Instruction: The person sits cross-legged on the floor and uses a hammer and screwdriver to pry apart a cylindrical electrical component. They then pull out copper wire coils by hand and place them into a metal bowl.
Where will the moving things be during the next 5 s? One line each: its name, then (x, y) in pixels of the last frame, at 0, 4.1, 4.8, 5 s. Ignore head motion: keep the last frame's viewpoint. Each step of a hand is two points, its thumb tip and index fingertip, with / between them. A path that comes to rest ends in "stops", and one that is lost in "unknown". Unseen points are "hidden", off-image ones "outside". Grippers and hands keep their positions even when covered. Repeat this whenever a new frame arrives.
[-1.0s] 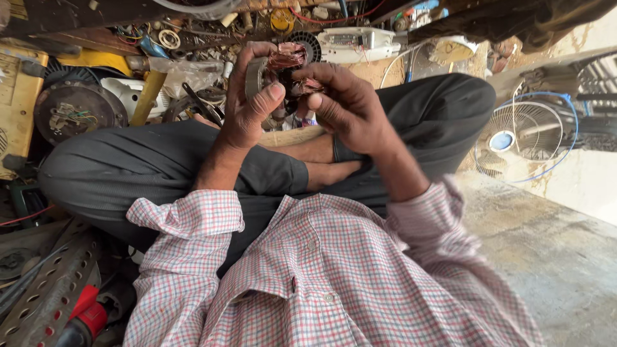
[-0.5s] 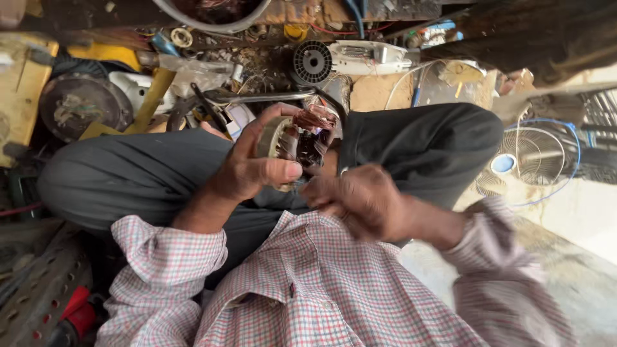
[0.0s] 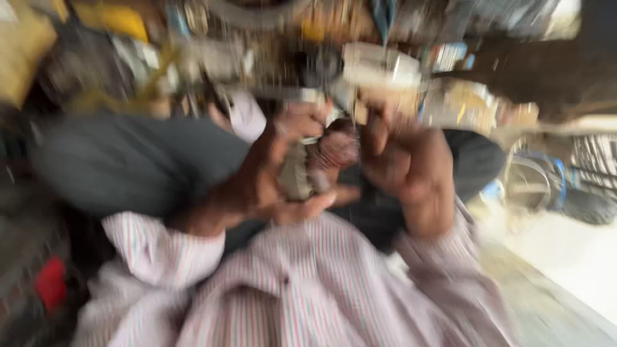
cylindrical motor stator: (304, 170) (191, 109) (253, 142) (254, 150)
left hand: (329, 186)/(318, 110) (143, 94)/(203, 54) (249, 175)/(274, 99) (267, 195)/(265, 101)

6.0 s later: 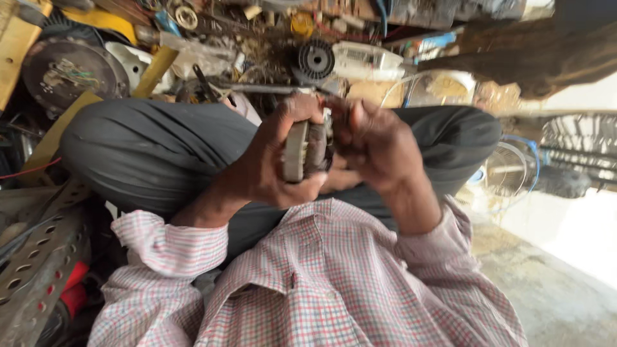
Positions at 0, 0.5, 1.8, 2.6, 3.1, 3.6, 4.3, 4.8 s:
cylindrical motor stator: (306, 149) (289, 131) (286, 124) (279, 103) (276, 121) (277, 155) (251, 95) (266, 95)
copper wire coil bunch: (336, 130) (332, 119) (323, 103) (314, 124) (329, 148) hidden hidden hidden
left hand: (317, 173)/(317, 116) (310, 164)/(309, 105) (300, 149)/(294, 95) (298, 129)/(285, 73) (291, 152)/(292, 95) (269, 154)/(276, 100) (252, 113)/(264, 27) (265, 106)/(267, 27)
right hand: (360, 108)/(336, 114) (365, 106)/(346, 110) (345, 111)/(353, 92) (309, 141)/(320, 141) (355, 106)/(335, 103) (489, 77)/(474, 74) outside outside

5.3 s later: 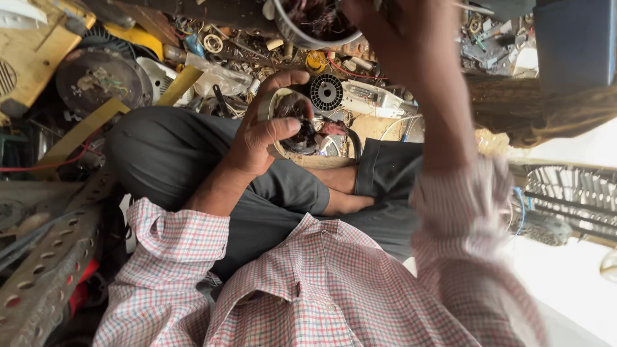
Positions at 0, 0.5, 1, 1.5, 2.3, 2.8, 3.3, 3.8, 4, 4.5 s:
cylindrical motor stator: (292, 122) (302, 143) (333, 174) (306, 169) (297, 153) (306, 151) (285, 129) (297, 136) stops
copper wire coil bunch: (331, 128) (339, 134) hidden hidden (359, 96) (351, 81) (343, 84) (340, 94) (340, 100) (342, 90)
left hand: (293, 130)/(303, 80) (314, 169)/(316, 123) (336, 189)/(343, 140) (316, 166)/(307, 124) (303, 172)/(320, 124) (317, 157)/(314, 114) (301, 147)/(298, 108) (312, 151)/(307, 111) stops
right hand: (347, 10)/(357, 2) (363, 131)/(343, 131) (366, 153)/(359, 143) (607, 84)/(585, 69) (371, 114)/(359, 99) (353, 98)/(361, 97) (351, 95)/(355, 100) (354, 98)/(357, 103) (355, 108)/(360, 108) (329, 122)/(330, 104)

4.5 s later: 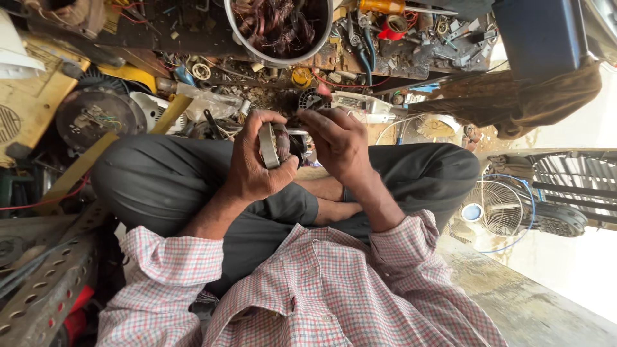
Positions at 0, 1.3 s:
cylindrical motor stator: (276, 146) (254, 150)
left hand: (292, 161)/(282, 124) (220, 137)/(274, 111)
right hand: (309, 131)/(306, 114) (346, 137)/(361, 113)

